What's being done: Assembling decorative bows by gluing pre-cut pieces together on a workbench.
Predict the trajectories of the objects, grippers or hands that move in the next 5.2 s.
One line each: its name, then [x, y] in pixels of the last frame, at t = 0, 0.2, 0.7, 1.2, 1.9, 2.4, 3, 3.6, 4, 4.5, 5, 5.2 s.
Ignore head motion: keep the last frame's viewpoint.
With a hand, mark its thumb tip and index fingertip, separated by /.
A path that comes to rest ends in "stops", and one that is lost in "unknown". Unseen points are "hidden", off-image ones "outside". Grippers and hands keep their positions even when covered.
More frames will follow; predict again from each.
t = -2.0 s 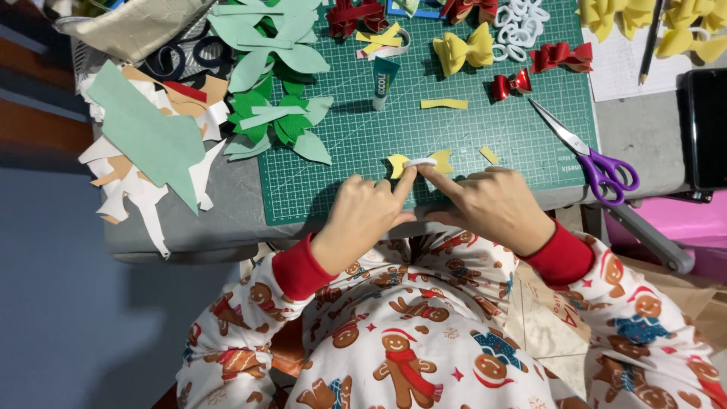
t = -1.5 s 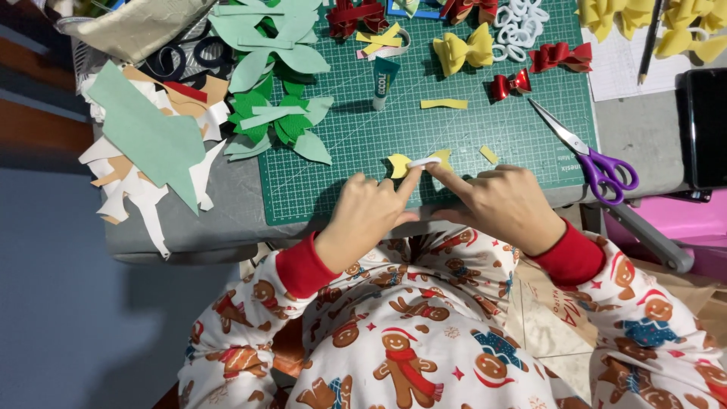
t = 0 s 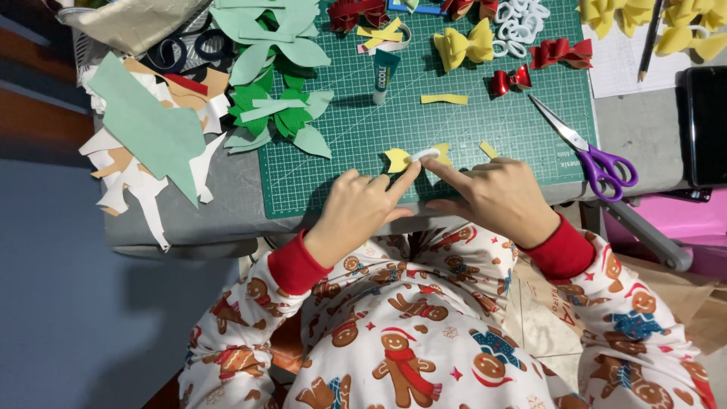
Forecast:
long yellow strip: [444, 99] [444, 99] [441, 95] [450, 109] [390, 154] [378, 135] [364, 112] [427, 198] [432, 206] [436, 211] stops
teal glue tube: [384, 74] [384, 74] [384, 74] [384, 74] [384, 74] [377, 74] [570, 65] [517, 151] [505, 158] [515, 187] [509, 200] [508, 202]
left hand: [411, 217]/[414, 163] [407, 217]/[413, 168] [409, 222]/[409, 194] [406, 190]/[409, 173] [386, 144]/[379, 130] [379, 102]/[358, 93] [370, 102]/[363, 80] [417, 187]/[422, 179] [425, 195]/[426, 185] [426, 198]/[427, 190] stops
right hand: [432, 212]/[428, 158] [451, 199]/[450, 168] [457, 102]/[463, 93] [460, 119]/[458, 117] [438, 153]/[437, 150] [378, 66]/[388, 51] [611, 56]/[593, 47] [555, 141]/[538, 131] [544, 148]/[529, 138] [549, 187]/[546, 188] [529, 206]/[543, 195] [525, 208]/[539, 196]

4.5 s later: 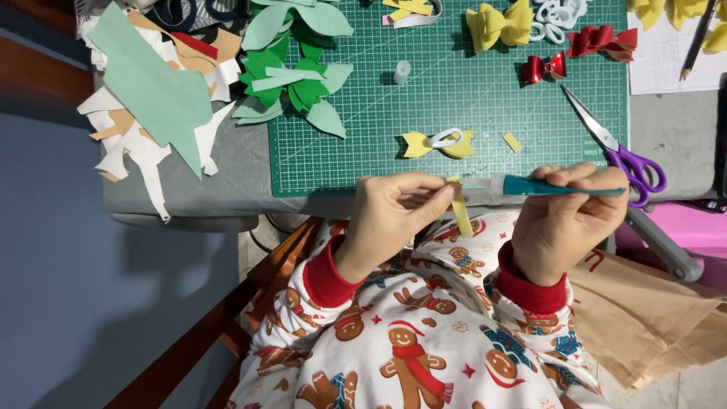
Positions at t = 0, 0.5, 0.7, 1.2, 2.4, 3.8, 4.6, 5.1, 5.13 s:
long yellow strip: [460, 207] [460, 209] [461, 209] [460, 208] [459, 208] [395, 191] [401, 194] [450, 225] [451, 224]
teal glue tube: [543, 186] [537, 200] [536, 202] [534, 203] [532, 208] [428, 46] [417, 49] stops
left hand: [450, 191]/[451, 183] [450, 195]/[449, 184] [449, 194]/[449, 184] [448, 196]/[447, 185] [448, 196]/[449, 184] [386, 183]/[383, 176] [393, 188]/[390, 180] [446, 227]/[446, 215] [448, 230]/[448, 217]
right hand: [583, 191]/[578, 190] [560, 210]/[574, 198] [556, 210]/[570, 199] [556, 214]/[571, 200] [555, 216]/[571, 205] [440, 41]/[448, 39] [493, 143]/[502, 132] [456, 231]/[448, 221] [456, 231]/[449, 221]

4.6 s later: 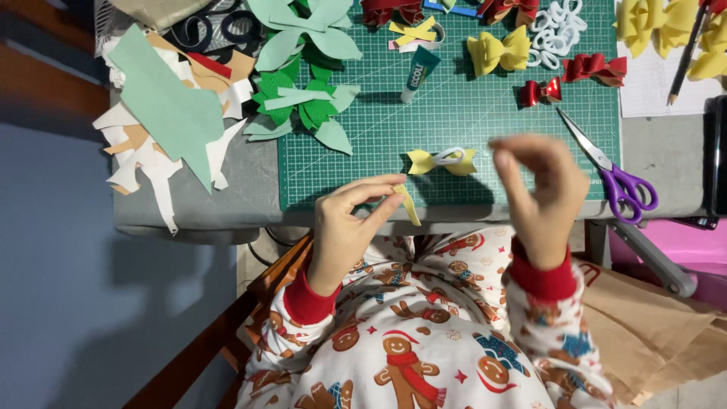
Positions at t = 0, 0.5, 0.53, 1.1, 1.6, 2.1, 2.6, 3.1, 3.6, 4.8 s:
yellow bow with white hair elastic: [441, 161] [441, 161] [441, 161] [441, 161] [441, 161] [441, 161] [441, 161] [429, 163] [457, 179] [475, 181]
long yellow strip: [407, 203] [454, 233] [454, 233] [521, 174] [585, 176] [589, 170] [589, 173] [508, 167] [503, 143] [507, 190]
yellow looped bow: [499, 51] [499, 51] [499, 51] [499, 51] [499, 64] [499, 76] [500, 87] stops
left hand: [399, 197]/[397, 190] [450, 236]/[451, 224] [453, 238]/[452, 225] [441, 184]/[440, 139] [492, 33]/[497, 25] [494, 18]/[488, 20] [481, 90]/[482, 63] [421, 176]/[420, 157] [458, 200]/[454, 166] [461, 194]/[471, 170]
right hand: [495, 155]/[503, 144] [459, 240]/[451, 230] [460, 241]/[453, 231] [527, 191]/[532, 183] [581, 191]/[590, 187] [588, 187]/[591, 188] [588, 190]/[591, 190] [504, 190]/[513, 171] [484, 178]/[509, 146] [494, 191]/[521, 182]

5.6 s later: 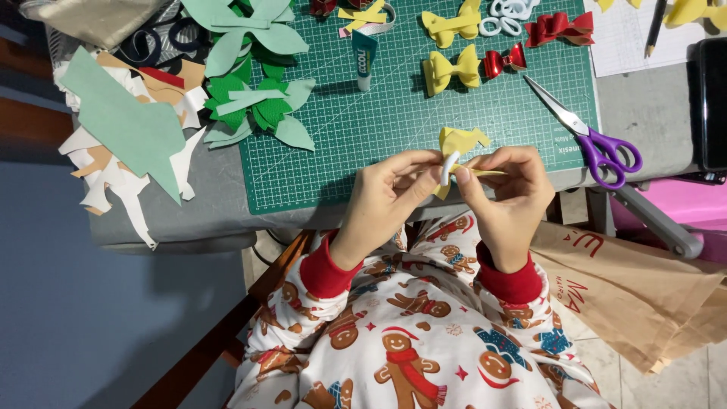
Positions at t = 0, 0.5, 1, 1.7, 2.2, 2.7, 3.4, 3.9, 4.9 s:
yellow bow with white hair elastic: [451, 165] [456, 163] [452, 163] [447, 164] [447, 168] [443, 167] [443, 174] [452, 180] [454, 179]
long yellow strip: [482, 173] [485, 171] [482, 168] [480, 161] [477, 158] [462, 150] [423, 150] [427, 157] [422, 177]
right hand: [461, 170]/[488, 163] [462, 169]/[490, 162] [460, 168]/[488, 156] [460, 165]/[487, 143] [460, 166]/[477, 143] [453, 169]/[472, 162] [455, 179]/[460, 166] [462, 185]/[462, 175] [456, 177]/[455, 169]

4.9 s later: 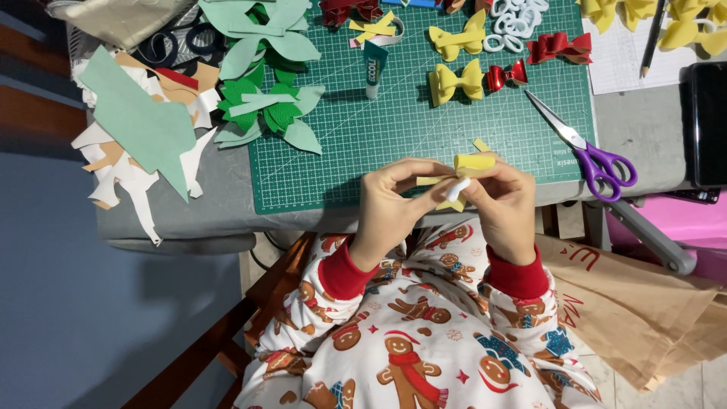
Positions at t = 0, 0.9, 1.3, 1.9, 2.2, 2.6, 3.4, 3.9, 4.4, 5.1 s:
yellow bow with white hair elastic: [465, 181] [469, 184] [483, 190] [477, 175] [472, 171] [473, 168] [453, 176] [452, 182] [448, 180] [451, 175]
long yellow strip: [431, 181] [438, 189] [461, 205] [464, 188] [458, 184] [464, 180] [474, 174] [473, 180] [467, 180] [472, 175]
purple-handled scissors: [585, 148] [585, 148] [585, 148] [585, 148] [585, 148] [585, 148] [585, 148] [585, 148] [589, 146] [542, 271]
left hand: [450, 185]/[448, 170] [448, 191]/[442, 176] [449, 204]/[453, 189] [456, 206]/[456, 183] [453, 218]/[452, 179] [456, 216]/[456, 175] [445, 181]/[452, 169] [447, 188]/[458, 179] [442, 184]/[454, 181] [448, 180]/[460, 176]
right hand: [463, 182]/[462, 174] [465, 183]/[502, 155] [470, 187]/[520, 172] [472, 181]/[513, 172] [466, 191]/[503, 166] [472, 186]/[503, 163] [468, 178]/[500, 168] [466, 184]/[498, 176] [618, 179]/[632, 161] [519, 268]/[537, 251]

